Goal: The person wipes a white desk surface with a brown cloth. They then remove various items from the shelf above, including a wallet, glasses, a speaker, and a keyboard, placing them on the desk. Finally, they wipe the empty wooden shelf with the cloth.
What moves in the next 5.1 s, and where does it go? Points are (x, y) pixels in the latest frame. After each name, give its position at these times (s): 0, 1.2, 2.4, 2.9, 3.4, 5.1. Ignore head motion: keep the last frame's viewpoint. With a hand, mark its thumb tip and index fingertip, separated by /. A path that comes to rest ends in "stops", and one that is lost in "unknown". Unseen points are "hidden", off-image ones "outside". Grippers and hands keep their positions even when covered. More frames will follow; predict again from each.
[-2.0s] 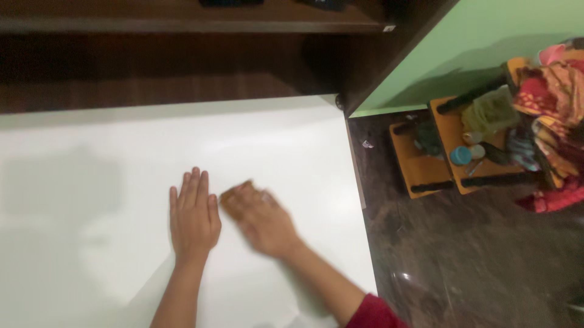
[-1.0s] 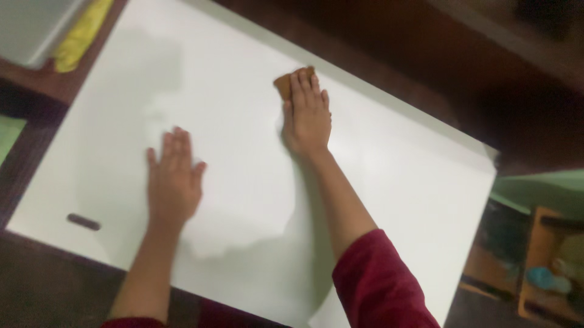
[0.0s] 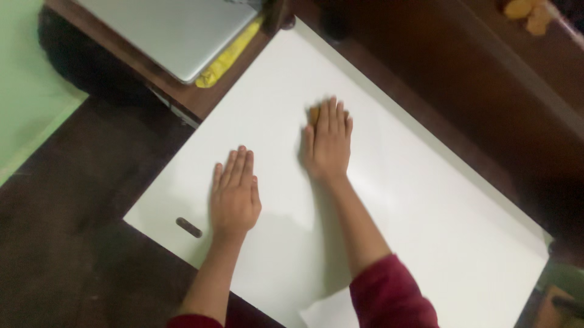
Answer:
brown cloth: (318, 115) (277, 159) (409, 150) (474, 280) (523, 260) (526, 205)
left hand: (253, 177)/(248, 152) (253, 180)/(250, 155) (244, 166)/(231, 138) (433, 235)/(448, 212) (445, 242)/(463, 222) (450, 236)/(464, 212)
right hand: (306, 127)/(325, 101) (271, 175)/(284, 144) (398, 165)/(414, 145) (452, 287)/(475, 280) (506, 264)/(535, 260) (529, 211)/(529, 208)

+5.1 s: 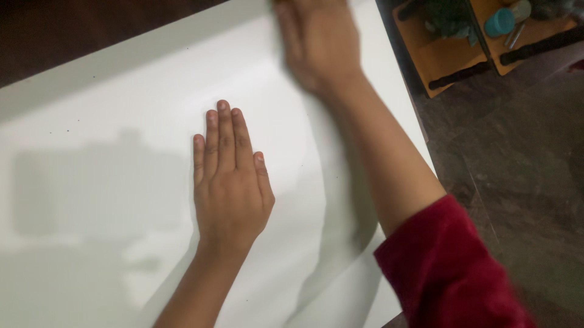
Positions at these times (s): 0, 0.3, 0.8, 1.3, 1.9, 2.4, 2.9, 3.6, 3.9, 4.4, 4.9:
brown cloth: (277, 4) (358, 28) (352, 66) (305, 190) (267, 20) (184, 129) (96, 209) (153, 198) (226, 119) (209, 203) (327, 97)
left hand: (255, 155)/(233, 113) (256, 151)/(233, 107) (276, 135)/(248, 92) (277, 130)/(252, 92) (244, 128)/(223, 83) (100, 223)/(53, 197) (77, 230)/(46, 204) (92, 229)/(39, 203) (168, 159)/(135, 119) (171, 153)/(150, 116) (174, 157)/(157, 122)
right hand: (283, 10)/outside (342, 53)/(369, 14) (340, 83)/(360, 47) (302, 222)/(294, 187) (259, 58)/(262, 11) (193, 154)/(173, 127) (114, 243)/(75, 219) (163, 235)/(140, 203) (232, 147)/(228, 110) (197, 242)/(194, 203) (321, 115)/(333, 84)

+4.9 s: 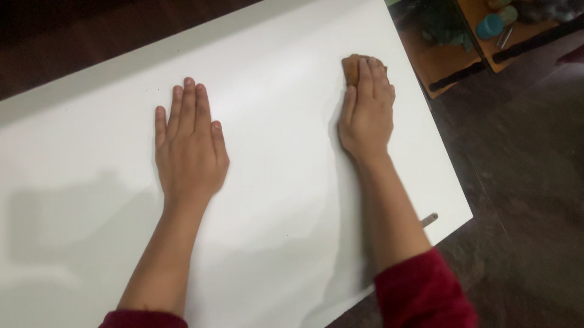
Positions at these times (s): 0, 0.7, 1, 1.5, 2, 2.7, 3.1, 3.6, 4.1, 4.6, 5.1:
brown cloth: (360, 70) (273, 95) (285, 29) (341, 25) (273, 152) (311, 117) (328, 99) (321, 113) (320, 136) (286, 93) (234, 214)
left hand: (212, 122)/(197, 87) (213, 121)/(202, 87) (213, 125)/(202, 91) (212, 123)/(194, 89) (210, 120)/(192, 86) (202, 120)/(189, 86) (202, 121)/(189, 88) (302, 147)/(307, 117) (300, 166)/(302, 139) (270, 119)/(266, 93) (221, 251)/(198, 225)
right hand: (353, 88)/(366, 58) (273, 118)/(276, 83) (272, 53)/(271, 19) (340, 48)/(337, 13) (270, 190)/(266, 155) (308, 143)/(305, 111) (330, 130)/(320, 93) (322, 134)/(311, 113) (328, 163)/(309, 142) (289, 118)/(274, 95) (247, 217)/(216, 227)

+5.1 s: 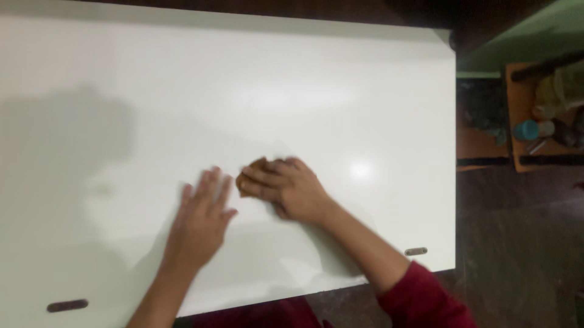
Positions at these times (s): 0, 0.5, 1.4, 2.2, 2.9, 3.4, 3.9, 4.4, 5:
brown cloth: (257, 179) (239, 37) (184, 106) (198, 161) (205, 142) (139, 222) (86, 44) (100, 114) (111, 91)
left hand: (232, 207)/(224, 175) (152, 165)/(127, 141) (132, 154)/(109, 132) (205, 197)/(189, 167) (196, 160)/(189, 132) (152, 226)/(128, 206) (100, 151)/(61, 124) (80, 140)/(51, 110) (77, 140)/(51, 110)
right hand: (266, 187)/(238, 183) (238, 52)/(232, 25) (184, 128)/(168, 103) (212, 196)/(200, 168) (217, 166)/(200, 136) (152, 234)/(136, 217) (100, 61)/(90, 33) (125, 129)/(94, 102) (144, 115)/(112, 81)

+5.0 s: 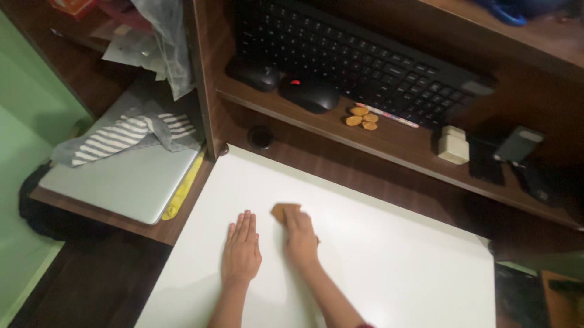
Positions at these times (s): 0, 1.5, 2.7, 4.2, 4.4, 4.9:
brown cloth: (286, 214) (291, 205) (312, 205) outside outside outside
left hand: (255, 235)/(251, 214) (259, 233)/(245, 210) (196, 307)/(187, 285) outside outside outside
right hand: (295, 233)/(290, 210) (298, 219)/(297, 198) (314, 215)/(320, 200) outside outside outside/(422, 326)

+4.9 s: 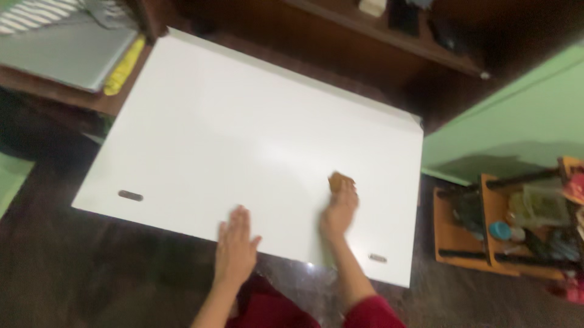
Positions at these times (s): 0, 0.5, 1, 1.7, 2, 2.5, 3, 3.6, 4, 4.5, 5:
brown cloth: (341, 184) (259, 192) (251, 190) (416, 224) (348, 237) (423, 188) (296, 178) (341, 146) (270, 143) (264, 230) (235, 198)
left hand: (260, 233)/(245, 208) (253, 234)/(229, 208) (246, 232)/(225, 206) (311, 245)/(293, 226) (337, 241)/(323, 222) (325, 215)/(313, 195) (281, 209)/(266, 186) (262, 200)/(246, 179) (260, 209)/(246, 187) (241, 246)/(226, 216) (207, 191)/(207, 184)
right hand: (338, 193)/(344, 175) (271, 202)/(256, 190) (256, 210)/(248, 191) (414, 237)/(410, 221) (358, 260)/(350, 239) (422, 201)/(425, 187) (303, 194)/(291, 180) (333, 157)/(343, 142) (263, 163)/(268, 143) (275, 231)/(266, 219) (248, 184)/(247, 165)

